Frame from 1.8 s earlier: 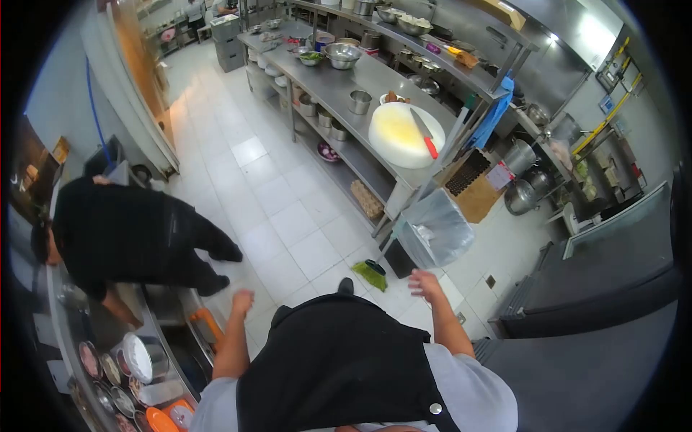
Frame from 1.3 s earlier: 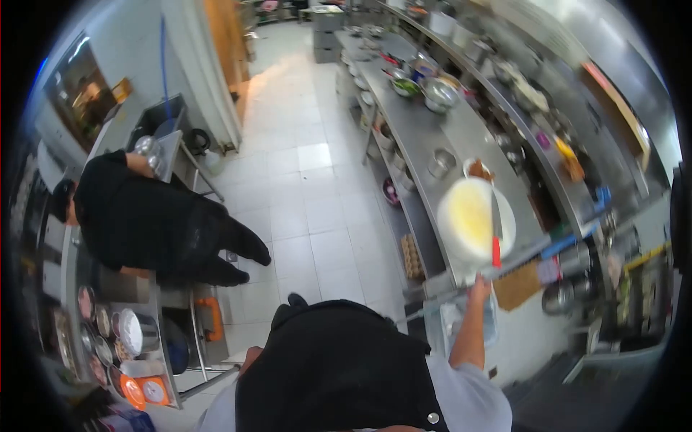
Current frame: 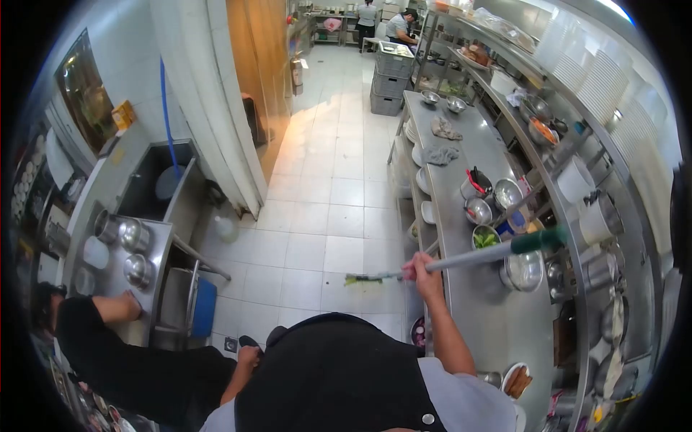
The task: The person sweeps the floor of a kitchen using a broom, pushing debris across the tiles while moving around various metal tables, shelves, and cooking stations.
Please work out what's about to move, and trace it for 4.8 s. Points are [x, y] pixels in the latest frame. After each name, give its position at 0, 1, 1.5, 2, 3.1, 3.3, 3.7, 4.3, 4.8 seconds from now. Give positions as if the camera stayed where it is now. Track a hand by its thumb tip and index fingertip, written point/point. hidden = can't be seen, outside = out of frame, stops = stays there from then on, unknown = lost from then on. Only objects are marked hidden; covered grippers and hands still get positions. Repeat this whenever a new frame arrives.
broom with green bristles and gray handle: [427, 268] [404, 177] [384, 115] [368, 73] [387, 81] [402, 76] [425, 74] [449, 98] [470, 101]
left hand: [260, 349]/[262, 352] [274, 156]/[272, 160] [270, 180]/[268, 182] [274, 144]/[271, 151] [324, 93]/[323, 95] [330, 86]/[329, 88] [355, 72]/[353, 74] [392, 83]/[390, 84] [408, 90]/[408, 93]
right hand: [415, 257]/[408, 264] [400, 126]/[397, 134] [372, 64]/[371, 70] [363, 38]/[361, 42] [391, 46]/[389, 49] [404, 41]/[402, 43] [420, 42]/[418, 44] [452, 65]/[450, 67] [480, 69]/[478, 72]

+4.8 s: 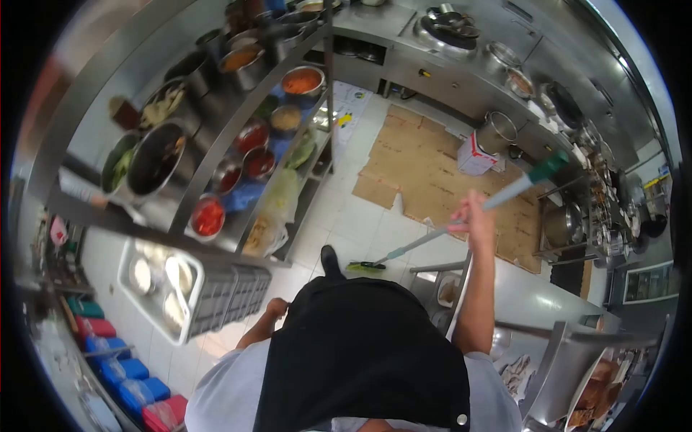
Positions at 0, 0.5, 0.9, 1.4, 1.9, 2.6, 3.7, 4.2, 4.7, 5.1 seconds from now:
broom with green bristles and gray handle: [438, 233] [502, 165] [511, 128] [518, 105] [517, 123] [496, 114] [474, 144] [493, 172] [487, 188] [490, 165]
left hand: [289, 308]/[290, 306] [327, 178]/[323, 178] [348, 176]/[347, 177] [374, 136]/[373, 138] [488, 130]/[491, 130] [480, 132]/[481, 130] [454, 169]/[454, 167] [464, 195]/[456, 190] [450, 214]/[452, 214] [457, 183]/[456, 182]
right hand: [471, 190]/[463, 202] [552, 171]/[540, 175] [506, 119]/[503, 125] [518, 96]/[514, 101] [537, 95]/[529, 102] [519, 107]/[521, 108] [504, 121]/[506, 123] [561, 168]/[553, 174] [544, 156]/[538, 165] [554, 162]/[547, 166]

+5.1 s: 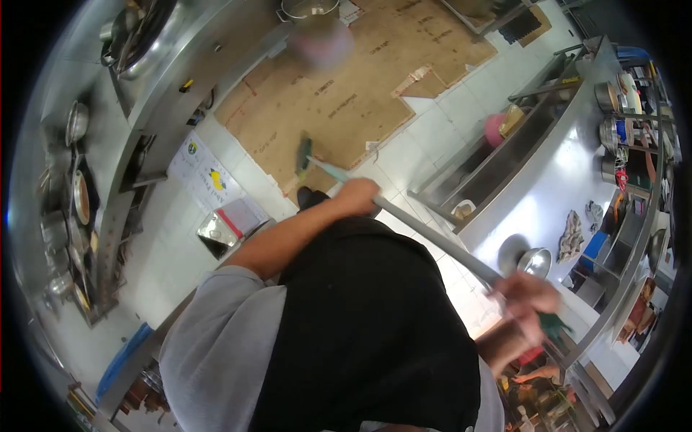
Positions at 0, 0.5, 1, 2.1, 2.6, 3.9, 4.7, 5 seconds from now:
broom with green bristles and gray handle: [398, 214] [361, 200] [247, 93] [142, 101] [93, 125] [67, 272] [68, 302] [86, 321]
left hand: [374, 202]/[371, 199] [369, 213]/[368, 207] [285, 107]/[282, 92] [245, 168]/[248, 171] [220, 186]/[225, 196] [157, 240]/[165, 240] [160, 261]/[163, 260] [173, 279]/[177, 277]
right hand: [520, 318]/[509, 312] [402, 358]/[399, 318] [205, 104]/[213, 100] [123, 24]/[135, 31] [62, 64]/[77, 60] [37, 257]/[44, 251] [59, 298]/[65, 294] [73, 320]/[77, 314]

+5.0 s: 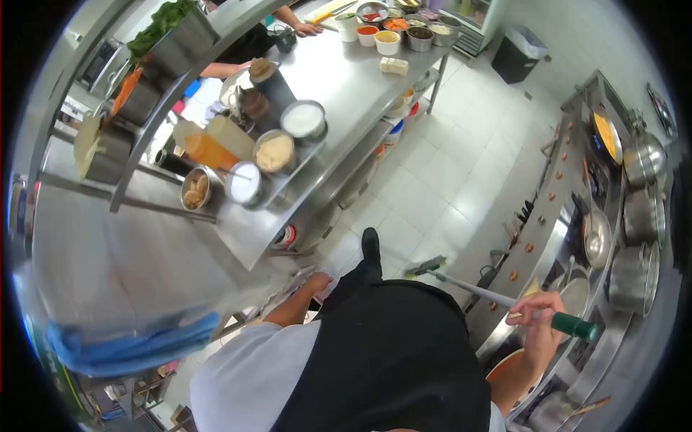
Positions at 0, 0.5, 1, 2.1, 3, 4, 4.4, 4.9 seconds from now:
broom with green bristles and gray handle: [482, 293] [469, 149] [461, 75] [469, 42] [479, 52] [451, 53] stops
left hand: [330, 282]/[329, 282] [356, 217]/[352, 219] [326, 240]/[325, 240] [391, 244]/[384, 248] [387, 215]/[379, 218] [347, 109]/[331, 105] stops
right hand: [548, 312]/[530, 303] [567, 128]/[549, 154] [520, 54]/[513, 78] [483, 18]/[484, 34] [497, 24]/[497, 41] [482, 15]/[485, 28] [473, 11]/[475, 23] [478, 14]/[479, 26]

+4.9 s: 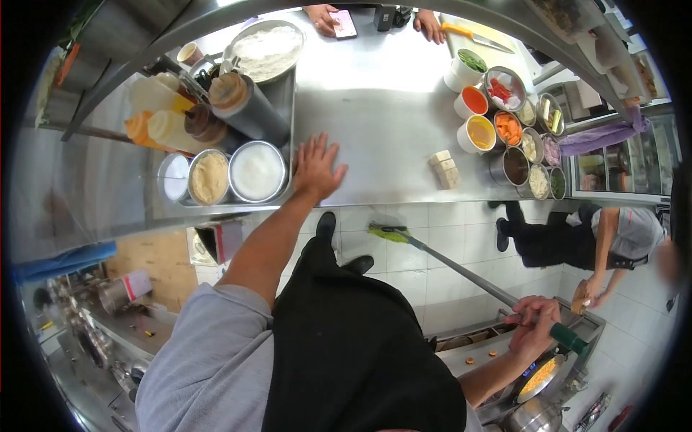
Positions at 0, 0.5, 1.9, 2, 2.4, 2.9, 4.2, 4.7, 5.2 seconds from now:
broom with green bristles and gray handle: [469, 275] [464, 279] [459, 287] [460, 287] [461, 287] [461, 286] [460, 287] [458, 283] [451, 278]
right hand: [552, 304]/[534, 307] [548, 313]/[530, 315] [542, 323]/[523, 324] [542, 323]/[523, 323] [544, 321]/[526, 322] [544, 319]/[526, 319] [544, 320]/[526, 321] [525, 302]/[508, 303] [515, 291]/[497, 297]

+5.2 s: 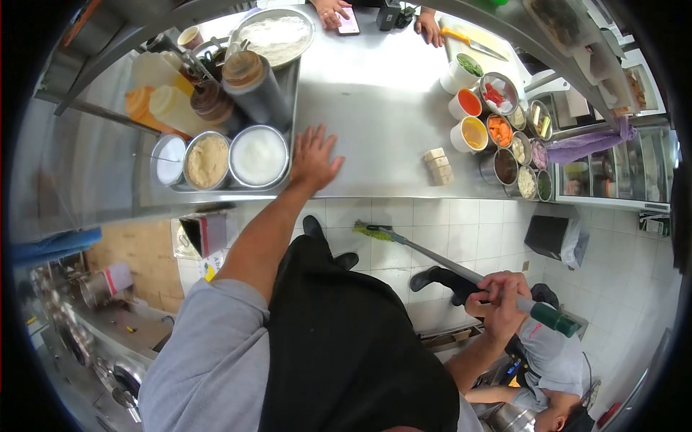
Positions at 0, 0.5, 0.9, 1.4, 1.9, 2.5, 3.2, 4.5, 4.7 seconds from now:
broom with green bristles and gray handle: [452, 266] [455, 265] [456, 268] [454, 269] [454, 269] [455, 270] [415, 349] [140, 329] [135, 334]
right hand: [513, 276]/[495, 284] [519, 280]/[502, 286] [521, 287]/[504, 290] [518, 285]/[502, 289] [518, 286]/[501, 289] [519, 288]/[502, 291] [459, 394]/[450, 367] [80, 347]/[88, 339] [91, 343]/[99, 342]

